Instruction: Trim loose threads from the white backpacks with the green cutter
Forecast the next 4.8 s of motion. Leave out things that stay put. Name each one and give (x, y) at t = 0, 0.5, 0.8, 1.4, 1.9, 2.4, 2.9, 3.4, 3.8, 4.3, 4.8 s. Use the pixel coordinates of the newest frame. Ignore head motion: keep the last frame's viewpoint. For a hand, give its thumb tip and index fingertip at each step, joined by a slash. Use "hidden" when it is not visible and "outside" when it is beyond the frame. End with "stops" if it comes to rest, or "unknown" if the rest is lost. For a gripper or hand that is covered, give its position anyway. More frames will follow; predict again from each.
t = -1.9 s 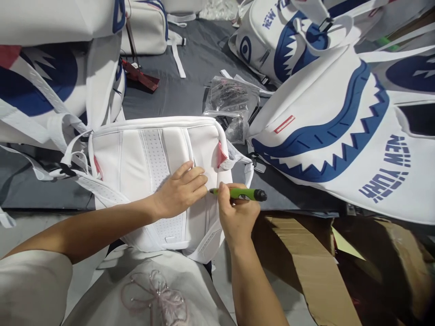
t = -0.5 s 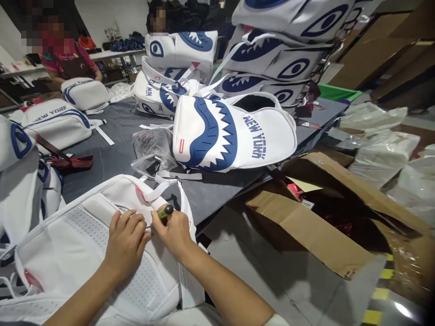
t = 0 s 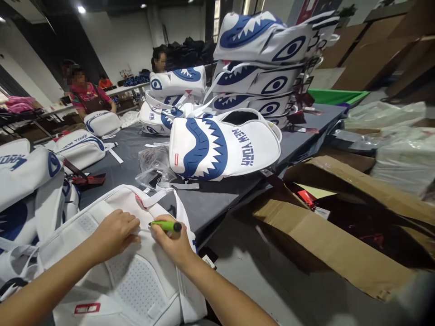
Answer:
green thread cutter: (166, 225) (146, 263) (177, 245) (129, 265) (143, 259) (150, 235) (146, 234) (146, 232) stops
white shark backpack: (119, 263) (116, 313) (129, 296) (138, 259) (121, 278) (132, 259) (137, 256) (136, 257) (137, 255) (135, 253) (133, 255)
left hand: (137, 232)/(132, 234) (123, 273)/(123, 272) (108, 252)/(115, 243) unknown
right hand: (154, 226)/(153, 227) (132, 269)/(123, 256) (158, 244)/(154, 239) (124, 255)/(123, 240) (126, 271)/(124, 253) (142, 239)/(138, 230) (142, 237)/(138, 229) (141, 235)/(136, 233) stops

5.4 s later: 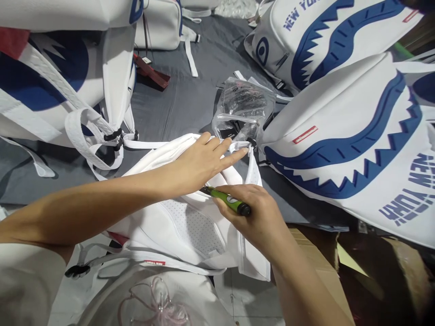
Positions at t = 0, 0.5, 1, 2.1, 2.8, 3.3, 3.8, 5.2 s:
green thread cutter: (228, 200) (227, 199) (223, 200) (227, 202) (204, 192) (206, 193) (204, 192) (202, 190)
white shark backpack: (187, 208) (187, 206) (185, 206) (188, 214) (197, 223) (200, 224) (196, 223) (195, 220)
left hand: (209, 168)/(245, 149) (210, 170)/(245, 148) (211, 167)/(246, 148) (190, 169)/(235, 137) (177, 164)/(219, 133) (177, 159)/(213, 135) (174, 160)/(209, 131) (173, 156)/(207, 132)
right hand: (215, 198)/(210, 193) (214, 192)/(212, 193) (213, 193)/(210, 192) (215, 197)/(211, 192) (196, 189)/(195, 180) (198, 189)/(196, 181) (194, 185)/(193, 179) (192, 185)/(188, 178)

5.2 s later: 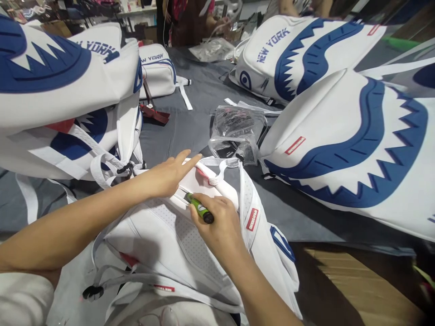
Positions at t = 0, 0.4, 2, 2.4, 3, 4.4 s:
green thread cutter: (199, 208) (304, 180) (246, 151) hidden hidden (196, 199)
white shark backpack: (197, 240) (188, 234) (195, 221) (194, 221) (192, 213) (176, 227)
left hand: (172, 179)/(198, 156) (169, 180)/(198, 158) (170, 181)/(197, 158) (170, 183)/(198, 158) (170, 184)/(197, 157) (160, 204)/(160, 181)
right hand: (189, 204)/(185, 198) (274, 166)/(263, 160) (233, 160)/(237, 155) (231, 162)/(236, 156) (233, 150)/(237, 148) (206, 205)/(196, 206)

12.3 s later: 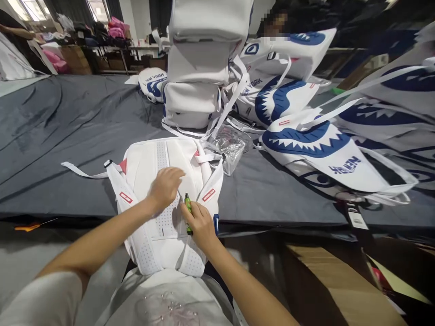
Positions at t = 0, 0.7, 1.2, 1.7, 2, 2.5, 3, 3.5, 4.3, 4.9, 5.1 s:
green thread cutter: (188, 214) (192, 215) (233, 185) (216, 184) (213, 183) (209, 179) (208, 179) (204, 169) (217, 230) (222, 226) (201, 218)
white shark backpack: (169, 204) (170, 194) (166, 193) (164, 190) (164, 188) (163, 187) (162, 185) (163, 185) (157, 182) (184, 219) (181, 214)
left hand: (181, 179)/(186, 175) (196, 154)/(184, 149) (192, 187)/(191, 176) (192, 182)/(187, 182) (189, 180)/(187, 183) (189, 178)/(186, 182) (188, 178)/(186, 182) (187, 179)/(188, 182) (181, 187)/(171, 188) (189, 184)/(200, 171) (183, 180)/(202, 155)
right hand: (187, 211)/(178, 202) (192, 214)/(185, 204) (216, 179)/(219, 180) (202, 180)/(205, 184) (199, 180)/(202, 185) (196, 177)/(200, 184) (196, 177)/(199, 183) (193, 173)/(199, 181) (205, 218)/(204, 213) (212, 215)/(208, 206) (195, 210)/(194, 198)

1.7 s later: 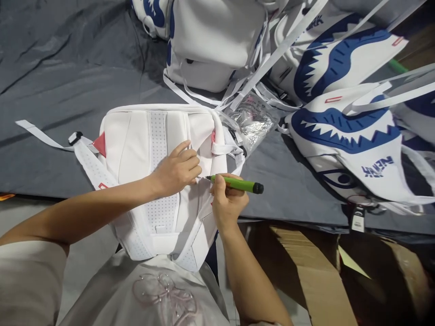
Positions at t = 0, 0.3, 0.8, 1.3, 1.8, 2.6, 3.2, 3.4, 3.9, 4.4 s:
green thread cutter: (236, 184) (231, 180) (226, 174) (225, 174) (221, 158) (241, 272) (242, 252) (213, 238) (221, 212) (216, 203)
white shark backpack: (162, 181) (161, 178) (160, 176) (159, 173) (160, 172) (151, 193) (189, 237) (183, 222) (182, 212) (184, 207)
left hand: (200, 174)/(193, 173) (197, 171)/(193, 173) (197, 169)/(192, 172) (196, 168)/(192, 172) (194, 168)/(194, 171) (196, 211)/(176, 204) (203, 190)/(226, 175) (190, 172)/(224, 139) (196, 177)/(236, 153) (201, 167)/(227, 150)
right hand: (217, 175)/(217, 178) (211, 174)/(212, 177) (207, 169)/(210, 176) (207, 169)/(209, 175) (204, 162)/(209, 172) (221, 242)/(228, 251) (226, 229)/(228, 227) (204, 220)/(207, 212) (211, 208)/(214, 199) (210, 201)/(203, 191)

